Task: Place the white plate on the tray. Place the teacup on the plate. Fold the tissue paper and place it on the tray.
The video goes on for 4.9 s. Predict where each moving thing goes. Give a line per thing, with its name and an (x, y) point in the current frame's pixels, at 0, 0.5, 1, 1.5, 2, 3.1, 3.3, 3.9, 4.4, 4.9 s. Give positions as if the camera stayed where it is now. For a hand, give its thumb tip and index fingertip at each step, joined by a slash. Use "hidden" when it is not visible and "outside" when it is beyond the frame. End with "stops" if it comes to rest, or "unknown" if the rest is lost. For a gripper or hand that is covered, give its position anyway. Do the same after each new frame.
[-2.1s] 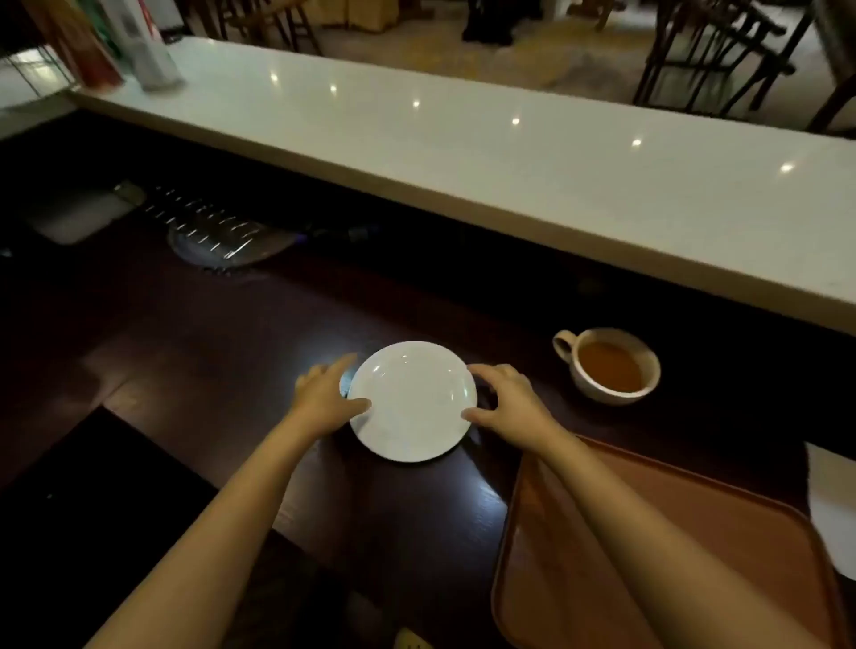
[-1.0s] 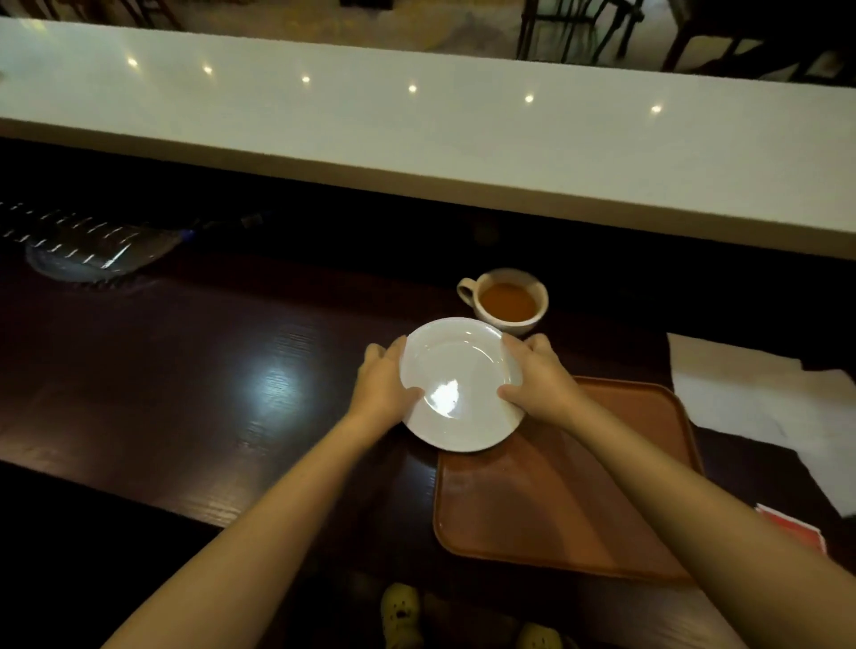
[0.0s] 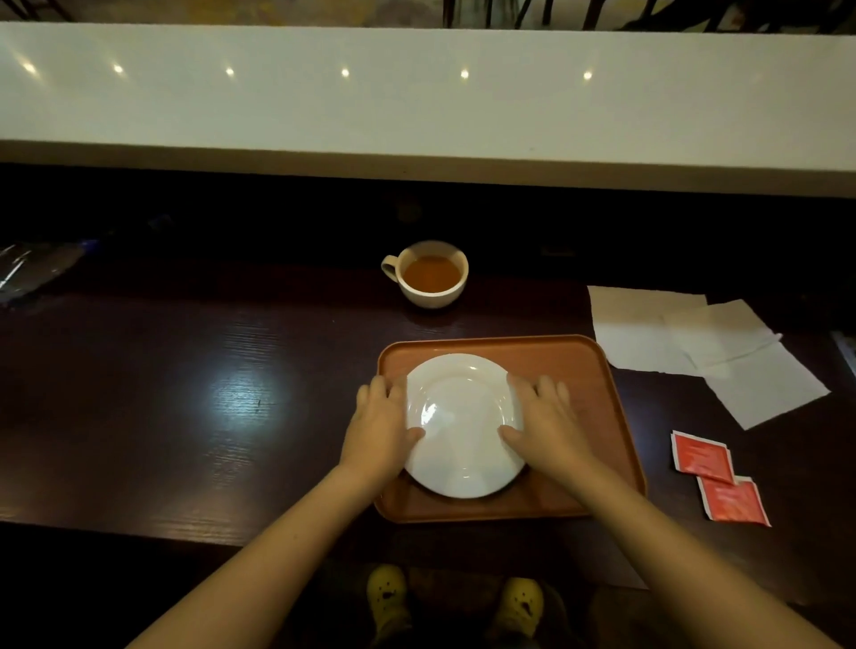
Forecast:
white teacup with tea: (432, 274) (432, 274) (432, 272) (441, 306) (464, 391) (485, 419) stops
left hand: (423, 423)/(403, 369) (411, 304)/(380, 231) (414, 304)/(411, 238) (438, 347)/(407, 269) (476, 443)/(421, 364) (548, 360)/(518, 320) (663, 352)/(649, 311) (766, 396)/(749, 381) (758, 352)/(758, 350) (745, 371)/(741, 355)
right hand: (500, 422)/(511, 370) (446, 313)/(481, 248) (429, 304)/(460, 253) (451, 346)/(460, 278) (489, 433)/(473, 351) (584, 396)/(575, 339) (700, 388)/(690, 350) (797, 391)/(787, 385) (801, 370)/(782, 351) (770, 344)/(768, 312)

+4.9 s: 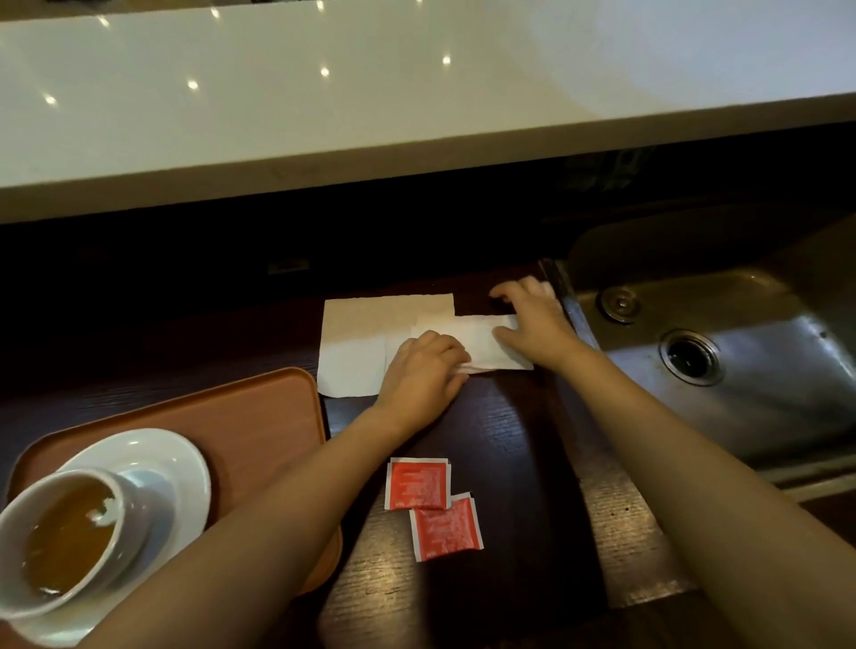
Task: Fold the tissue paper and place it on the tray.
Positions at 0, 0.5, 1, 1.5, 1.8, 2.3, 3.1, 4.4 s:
white tissue paper: (479, 343) (484, 338) (369, 358) (230, 468) (210, 480) stops
white tissue paper: (377, 341) (377, 341) (377, 341) (377, 341) (377, 341) (400, 343) (384, 369) (316, 428)
left hand: (466, 367)/(469, 348) (470, 347)/(467, 343) (346, 355)/(354, 357) (241, 481)/(225, 444) (250, 463)/(232, 427) (420, 392)/(408, 353) (336, 368)/(308, 331) (259, 448)/(258, 434)
right hand: (497, 328)/(493, 294) (495, 336)/(489, 332) (391, 297)/(391, 299) (264, 385)/(267, 387) (300, 367)/(296, 337) (432, 373)/(428, 360) (411, 343)/(397, 326) (300, 366)/(306, 371)

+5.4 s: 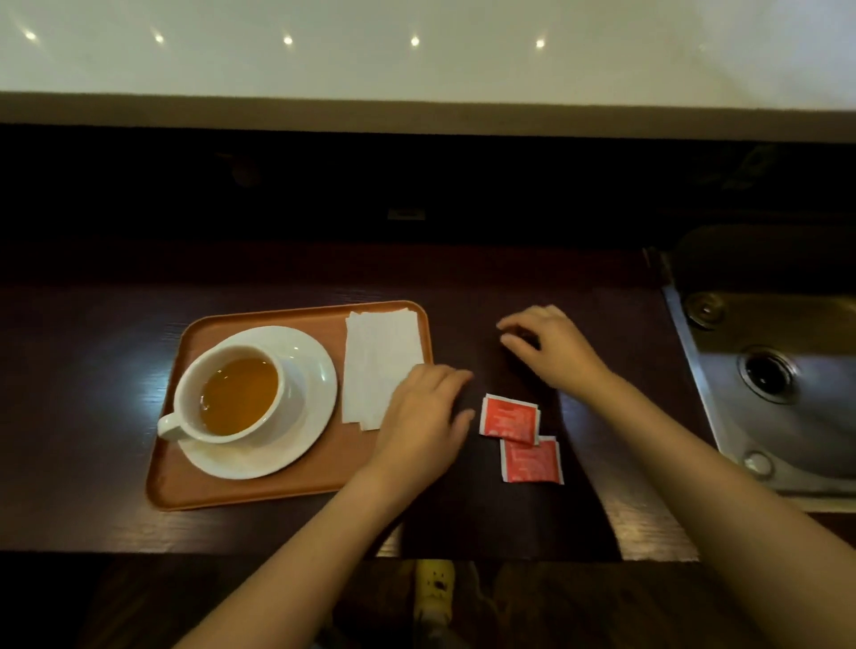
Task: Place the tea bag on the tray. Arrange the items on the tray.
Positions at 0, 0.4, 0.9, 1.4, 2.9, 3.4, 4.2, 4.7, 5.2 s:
red tea bag packets: (520, 440) (520, 436) (533, 444) (531, 457) (388, 445) (390, 451) stops
left hand: (473, 402)/(471, 360) (505, 424)/(505, 381) (530, 453)/(526, 394) (526, 469)/(527, 433) (371, 435)/(365, 401) (362, 449)/(363, 409) (380, 384)/(365, 341) (359, 369)/(351, 326) (373, 393)/(379, 360)
right hand: (502, 338)/(498, 328) (519, 429)/(522, 381) (540, 455)/(529, 406) (542, 469)/(530, 432) (392, 454)/(386, 415) (401, 436)/(387, 419) (389, 384)/(388, 350) (402, 324)/(397, 307) (394, 363)/(387, 332)

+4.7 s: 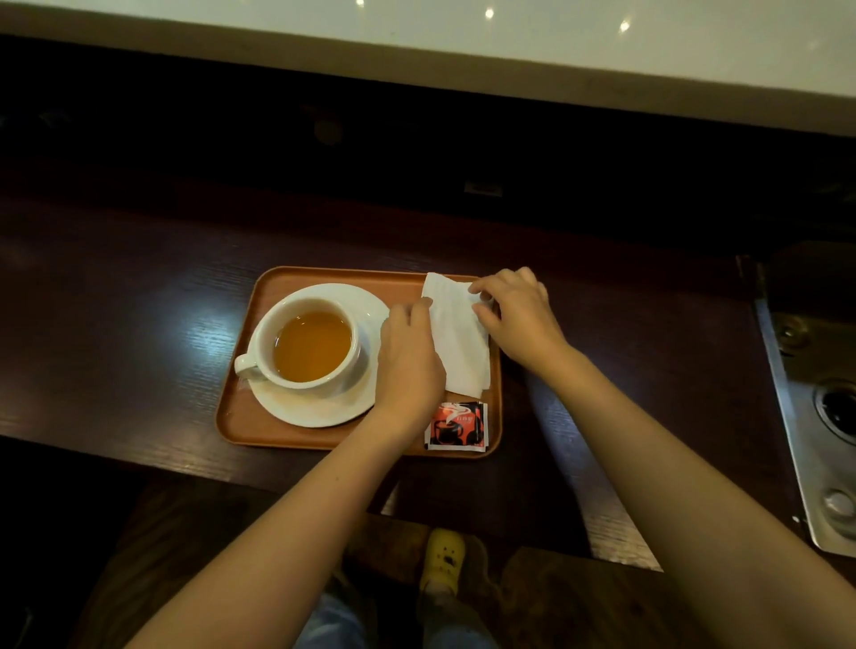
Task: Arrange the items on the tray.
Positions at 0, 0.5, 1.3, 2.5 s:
left hand: (428, 339)/(426, 295) (438, 365)/(448, 333) (256, 384)/(239, 340) (253, 374)/(259, 319)
right hand: (476, 300)/(472, 282) (462, 339)/(457, 306) (360, 342)/(346, 309) (371, 388)/(384, 350)

